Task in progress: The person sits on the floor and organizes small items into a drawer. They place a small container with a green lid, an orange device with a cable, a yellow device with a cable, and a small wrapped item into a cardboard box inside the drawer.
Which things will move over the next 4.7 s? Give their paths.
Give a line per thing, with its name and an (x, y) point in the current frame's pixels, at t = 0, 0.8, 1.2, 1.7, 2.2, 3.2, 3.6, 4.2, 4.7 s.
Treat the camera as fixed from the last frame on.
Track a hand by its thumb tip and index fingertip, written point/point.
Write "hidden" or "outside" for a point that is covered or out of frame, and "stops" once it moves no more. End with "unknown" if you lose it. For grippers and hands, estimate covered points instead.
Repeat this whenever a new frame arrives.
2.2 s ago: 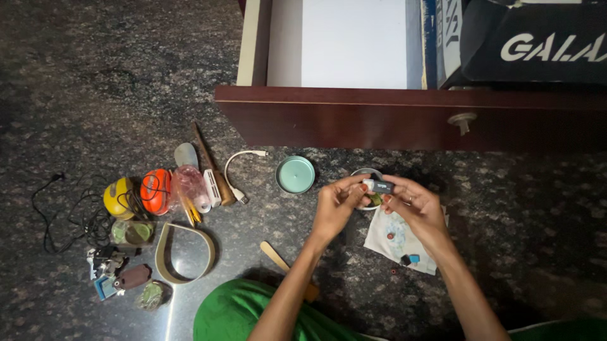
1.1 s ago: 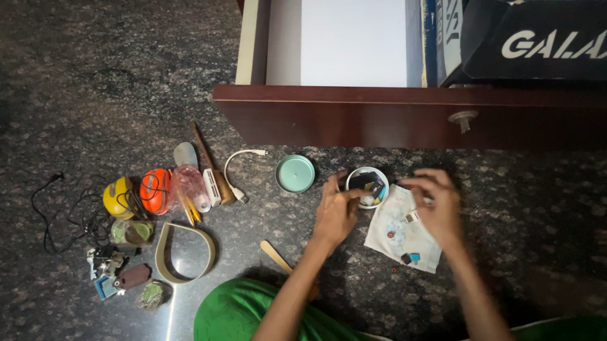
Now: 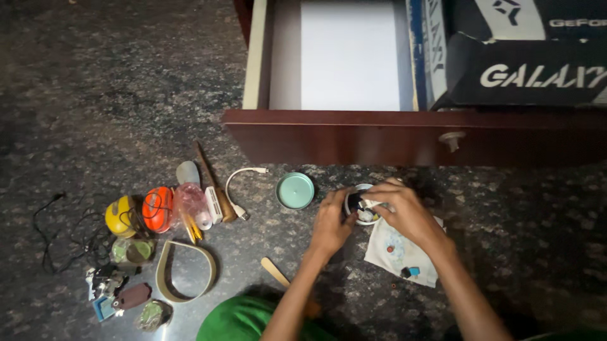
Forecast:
small blue plastic piece: (414, 271) (414, 271) (414, 271) (414, 271) (414, 271) (414, 271) (414, 271) (404, 252) (398, 242)
small black plastic piece: (405, 273) (405, 273) (405, 273) (405, 273) (405, 273) (405, 273) (405, 273) (397, 242) (404, 235)
small reddish-brown bead: (390, 249) (390, 249) (390, 249) (390, 249) (390, 249) (402, 214) (383, 205) hidden hidden
left hand: (355, 215)/(351, 187) (357, 213)/(359, 194) (356, 213)/(359, 197) (355, 212)/(360, 196) (353, 212)/(358, 192) stops
right hand: (374, 209)/(364, 196) (369, 220)/(374, 204) (367, 219)/(370, 207) (379, 212)/(381, 209) (379, 213)/(377, 198) (402, 218)/(397, 210) (384, 209)/(385, 197) (394, 252)/(400, 238) (400, 242)/(401, 232)

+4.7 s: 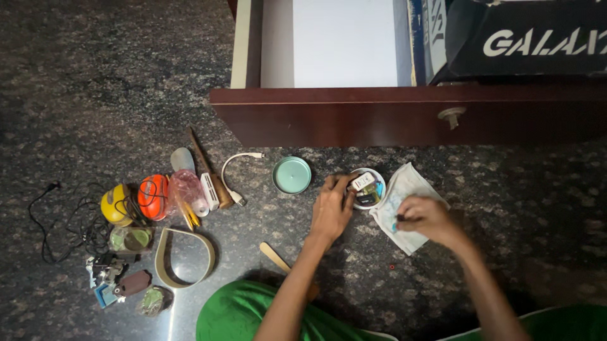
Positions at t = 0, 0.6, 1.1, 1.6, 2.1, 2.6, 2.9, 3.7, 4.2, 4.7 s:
white round jar: (366, 189) (366, 187) (366, 187) (365, 189) (362, 189) (363, 191) (365, 191) (354, 177) stops
white cloth: (407, 202) (407, 202) (407, 202) (407, 202) (407, 202) (407, 202) (407, 202) (400, 190) (402, 197) (402, 197)
small blue plastic piece: (395, 226) (394, 220) (393, 215) (390, 220) (384, 186) (394, 180) hidden hidden hidden hidden
small black plastic piece: (400, 219) (385, 222) (385, 222) hidden hidden hidden hidden hidden hidden hidden
tiny red ring bead: (392, 267) (392, 267) (392, 267) (392, 267) (392, 267) (392, 267) (392, 267) hidden hidden (399, 208)
left hand: (353, 190)/(356, 173) (352, 191)/(355, 174) (352, 191)/(355, 173) (352, 193)/(354, 174) (351, 195)/(354, 177) (353, 194)/(354, 177) (355, 198)/(355, 174) (348, 191)/(341, 164) (346, 191)/(342, 168) (339, 203)/(342, 195)
right hand: (396, 226)/(397, 216) (398, 240)/(397, 210) (388, 225)/(379, 211) (382, 230)/(379, 218) (373, 196)/(371, 182) (375, 198)/(372, 183) (383, 197)/(382, 193) (394, 206)/(393, 191) (393, 271)/(391, 245) (398, 213)/(395, 209)

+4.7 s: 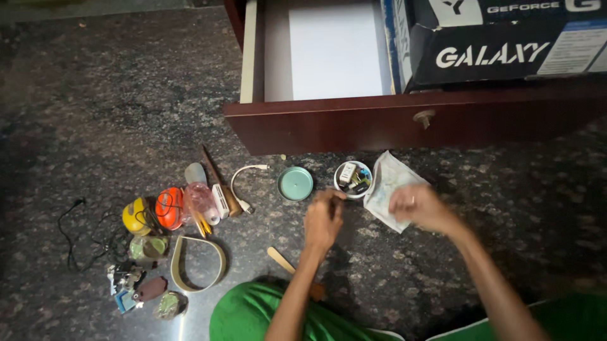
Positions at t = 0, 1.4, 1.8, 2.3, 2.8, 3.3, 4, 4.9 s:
tiny red ring bead: (393, 208) (367, 183) hidden hidden hidden hidden hidden hidden
small black USB dongle: hidden (338, 217) (350, 201) (349, 203) (347, 201) (357, 187) hidden hidden
left hand: (337, 205)/(340, 197) (348, 216)/(353, 209) (341, 204)/(345, 198) (340, 203)/(346, 196) (345, 205)/(352, 198) (336, 202)/(339, 192) (356, 205)/(353, 180) (266, 202)/(256, 187)
right hand: (394, 214)/(391, 211) (374, 186)/(368, 181) (357, 201)/(351, 192) (355, 214)/(347, 197) (349, 209)/(343, 197) (362, 188)/(360, 182) (375, 179)/(375, 156) (370, 185)/(374, 163)

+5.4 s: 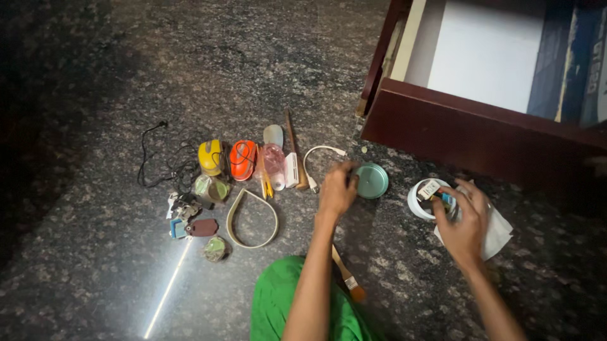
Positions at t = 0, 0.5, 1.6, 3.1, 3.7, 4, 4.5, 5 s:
left hand: (354, 177)/(355, 164) (351, 164)/(352, 148) (349, 163)/(351, 150) (352, 163)/(351, 148) (354, 166)/(354, 153) (358, 171)/(359, 156) (363, 171)/(364, 159) (365, 161)/(366, 154)
right hand: (436, 203)/(442, 189) (402, 146)/(405, 135) (452, 197)/(451, 193) outside outside outside outside (447, 220)/(446, 223)

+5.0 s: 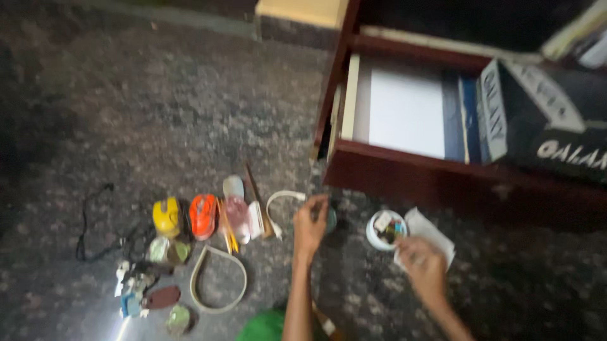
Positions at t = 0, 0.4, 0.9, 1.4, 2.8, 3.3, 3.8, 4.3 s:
green round lid: (329, 220) (329, 220) (329, 220) (329, 220) (329, 220) (329, 220) (321, 221) (356, 216)
left hand: (324, 204)/(324, 197) (324, 210)/(326, 199) (324, 210)/(326, 200) (327, 211)/(328, 201) (314, 219)/(309, 201) (314, 216)/(309, 201) (313, 230)/(302, 206) (339, 226)/(342, 206)
right hand: (401, 248)/(401, 251) (381, 223)/(379, 219) (380, 221)/(383, 219) (380, 228)/(379, 222) (372, 243)/(383, 211) (373, 241)/(401, 204) (373, 251)/(404, 203) (372, 249)/(390, 214)

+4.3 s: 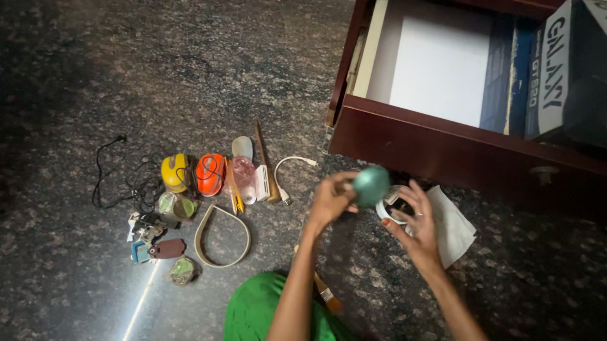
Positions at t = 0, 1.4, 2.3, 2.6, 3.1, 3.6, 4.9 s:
white round jar: (395, 207) (390, 206) (400, 230) (399, 232) (391, 228) (385, 223) (390, 225)
green round lid: (371, 187) (393, 202) (416, 245) (410, 246) (396, 228) (394, 231) (403, 238)
left hand: (352, 195)/(357, 175) (393, 221)/(372, 170) (388, 199)/(415, 211) (388, 198)/(413, 209) (380, 195)/(409, 205) (374, 190)/(404, 199) (378, 192)/(406, 204)
right hand: (386, 223)/(410, 187) (393, 223)/(397, 187) (408, 270)/(398, 201) (405, 271)/(391, 202) (380, 229)/(420, 209) (398, 255)/(381, 185) (412, 264)/(382, 197)

